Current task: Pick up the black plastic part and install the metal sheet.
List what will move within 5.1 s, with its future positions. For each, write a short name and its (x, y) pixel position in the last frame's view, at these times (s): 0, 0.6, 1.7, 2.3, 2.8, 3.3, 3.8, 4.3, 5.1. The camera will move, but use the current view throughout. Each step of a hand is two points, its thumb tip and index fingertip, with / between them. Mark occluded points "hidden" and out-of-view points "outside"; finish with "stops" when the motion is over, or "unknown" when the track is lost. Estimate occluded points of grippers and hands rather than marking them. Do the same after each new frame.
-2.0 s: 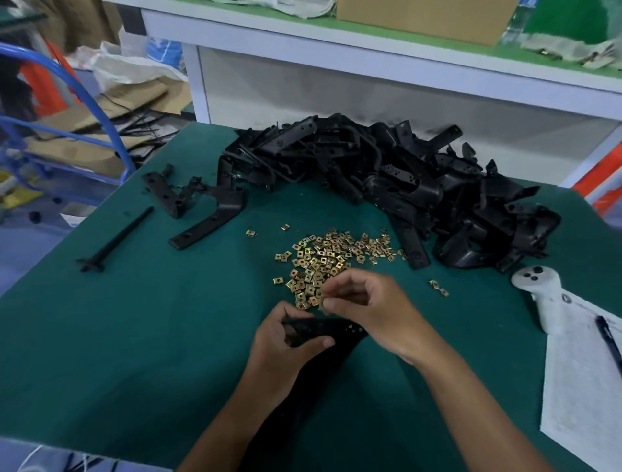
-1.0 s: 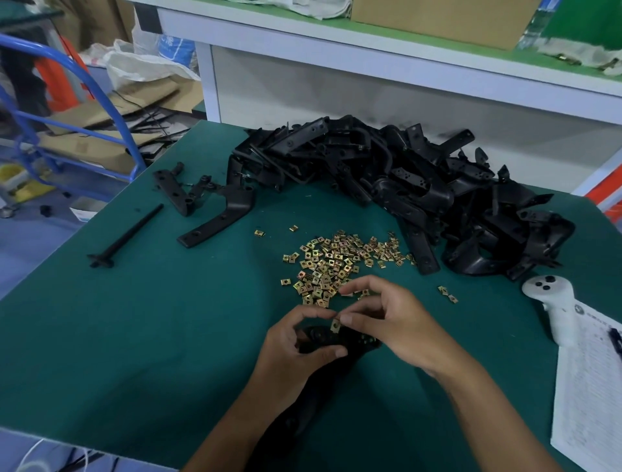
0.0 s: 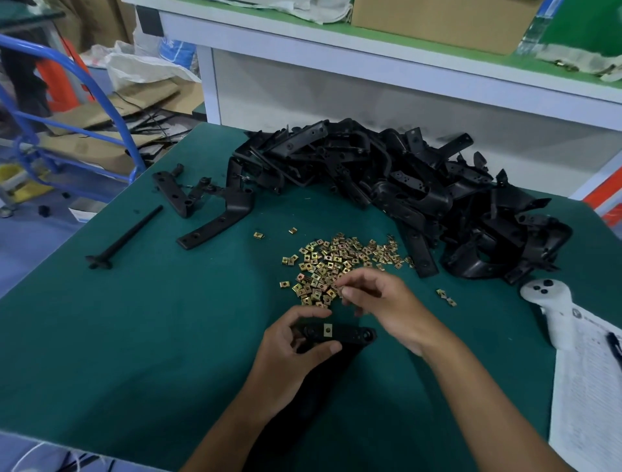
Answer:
black plastic bracket: (330, 364) (333, 368) (332, 367) (334, 371) (390, 387) outside outside hidden hidden
black plastic bracket: (414, 240) (414, 240) (414, 240) (414, 240) (414, 240) (414, 240) (414, 240) (414, 240) (438, 225)
brass metal clip: (328, 331) (329, 334) (328, 332) (330, 335) (387, 349) outside outside hidden hidden
brass metal clip: (339, 290) (355, 326) (357, 327) (359, 341) (420, 358) outside outside hidden hidden
left hand: (343, 344)/(331, 316) (345, 348)/(335, 324) (342, 344)/(334, 322) (343, 348)/(336, 327) (392, 362)/(389, 341) outside outside (491, 371)/(483, 386) (369, 312)/(368, 327)
right hand: (342, 290)/(336, 286) (349, 316)/(353, 312) (353, 358)/(357, 322) (356, 357)/(359, 338) (416, 373)/(419, 348) outside outside outside (426, 230)/(457, 210)

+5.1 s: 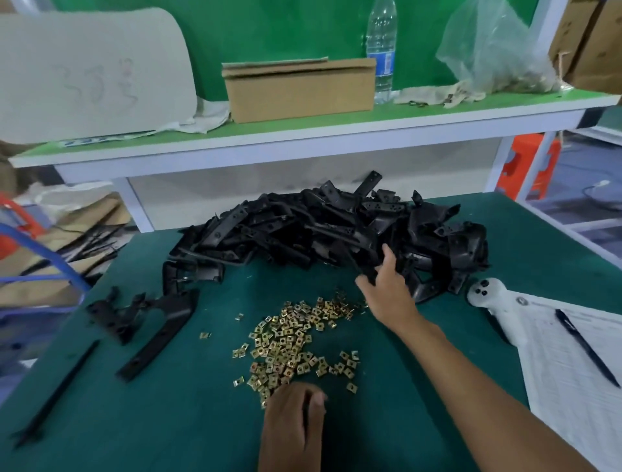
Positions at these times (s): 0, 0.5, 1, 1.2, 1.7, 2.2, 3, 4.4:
black plastic bracket: (369, 265) (324, 378) (296, 462) (290, 464) (291, 468) (294, 471) outside outside
brass metal clip: hidden hidden hidden hidden hidden (300, 379) (285, 443) (285, 418)
left hand: (317, 387)/(326, 401) (305, 419)/(274, 372) (305, 457)/(293, 439) (293, 451)/(283, 439) (292, 446)/(283, 441) (297, 447)/(287, 447) (293, 446)/(288, 454) (294, 451)/(284, 442)
right hand: (357, 274)/(379, 246) (352, 411)/(327, 403) (299, 377)/(299, 356) (291, 370)/(292, 353) (311, 353)/(303, 348) (305, 382)/(299, 369) (276, 448)/(274, 427) (284, 413)/(283, 409)

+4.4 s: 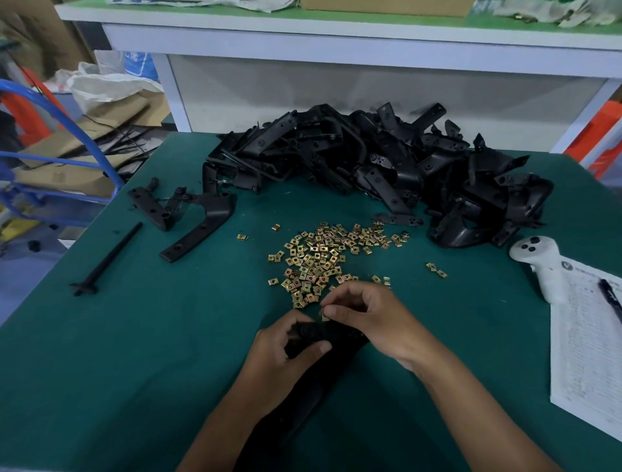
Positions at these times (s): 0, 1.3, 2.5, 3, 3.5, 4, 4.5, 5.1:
black plastic bracket: (326, 362) (330, 359) (323, 358) (321, 356) (319, 353) (316, 349) (318, 351) (325, 353)
brass metal clip: (324, 314) (325, 321) (317, 316) (316, 313) (314, 311) (308, 307) (310, 319) (316, 319)
brass metal clip: hidden hidden (342, 308) (344, 314) (343, 310) (337, 310) (338, 319) (347, 320)
left hand: (330, 342)/(319, 334) (328, 343)/(324, 311) (325, 335)/(317, 306) (319, 334)/(317, 306) (316, 330)/(314, 301) (315, 324)/(311, 298) (314, 329)/(314, 311) (323, 331)/(318, 311)
right hand: (323, 310)/(323, 307) (316, 290)/(311, 284) (342, 299)/(339, 297) (339, 307)/(340, 307) (341, 300)/(340, 302) (335, 341)/(333, 308) (333, 332)/(334, 310) (341, 336)/(345, 311)

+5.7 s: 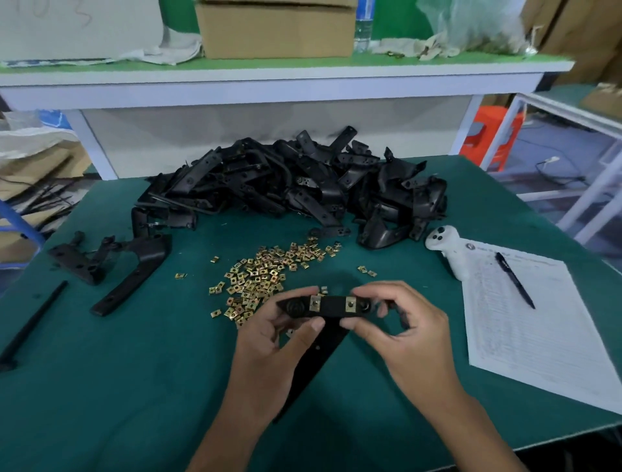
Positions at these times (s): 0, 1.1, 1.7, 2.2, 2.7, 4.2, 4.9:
black plastic bracket: (323, 341) outside hidden hidden hidden hidden hidden
black plastic bracket: (313, 207) (313, 207) (313, 207) (313, 207) (323, 208) (280, 304) (278, 313)
brass metal clip: (315, 304) outside hidden hidden hidden hidden hidden
brass metal clip: (351, 305) outside hidden hidden hidden hidden hidden
brass metal clip: hidden hidden hidden hidden hidden (316, 265) (301, 284)
left hand: (322, 322)/(316, 289) outside (567, 397)/(561, 400) (314, 302)/(314, 311) (304, 279)/(307, 284) (303, 304)/(278, 275) (298, 299)/(273, 281)
right hand: (342, 320)/(355, 295) outside outside (358, 278)/(358, 272) (337, 217)/(332, 211) (319, 261)/(306, 259) (301, 283)/(300, 279)

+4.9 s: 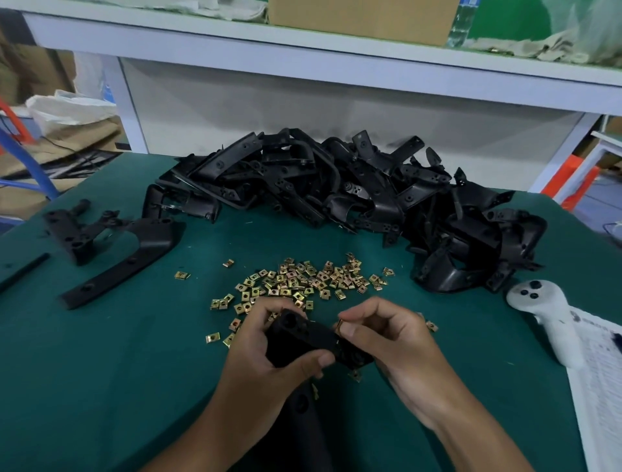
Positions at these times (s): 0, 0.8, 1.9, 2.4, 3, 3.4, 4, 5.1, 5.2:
black plastic bracket: (296, 362) (298, 370) (326, 382) (323, 376) (321, 372) (317, 361) (382, 392) hidden hidden
brass metal clip: (339, 328) (345, 356) (367, 379) (362, 373) (357, 368) (368, 351) (389, 318) hidden hidden
brass metal clip: hidden hidden (346, 321) (339, 331) (331, 333) (322, 329) (341, 314) hidden hidden
left hand: (334, 353)/(298, 314) (341, 363)/(306, 325) (334, 352)/(327, 348) (328, 348)/(316, 344) (323, 342)/(318, 326) (318, 338)/(313, 321) (335, 326)/(350, 299) outside outside
right hand: (342, 328)/(338, 319) (360, 311)/(338, 332) (348, 320)/(343, 313) (342, 330)/(339, 327) (344, 320)/(331, 331) (339, 335)/(323, 317) (401, 352)/(400, 311) outside outside

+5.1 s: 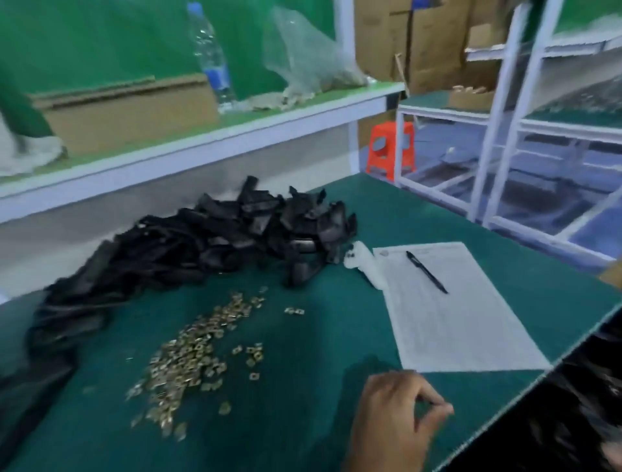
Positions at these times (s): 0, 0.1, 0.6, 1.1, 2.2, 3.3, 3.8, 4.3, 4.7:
black plastic bracket: (301, 270) (301, 270) (295, 267) (252, 395) (215, 431) (215, 434) (216, 428) (221, 430) (223, 432)
brass metal clip: hidden hidden hidden hidden (196, 362) (204, 384) (202, 390) (207, 392) (212, 394)
brass metal clip: hidden hidden hidden hidden hidden hidden hidden (239, 344) (209, 346)
left hand: (447, 406)/(432, 405) (348, 380)/(338, 386) (243, 379)/(253, 408) (214, 379)/(201, 347) (201, 406)/(176, 396) (200, 408)/(178, 406) (205, 404)/(177, 404) (208, 406)/(181, 401) (204, 407)/(184, 392)
right hand: (596, 412)/(601, 395) (472, 374)/(462, 375) (282, 279)/(290, 244) (196, 392)/(189, 395) (191, 367)/(194, 359) (199, 381)/(200, 384) (225, 359)/(216, 352) (239, 337)/(238, 348) (213, 341)/(200, 349)

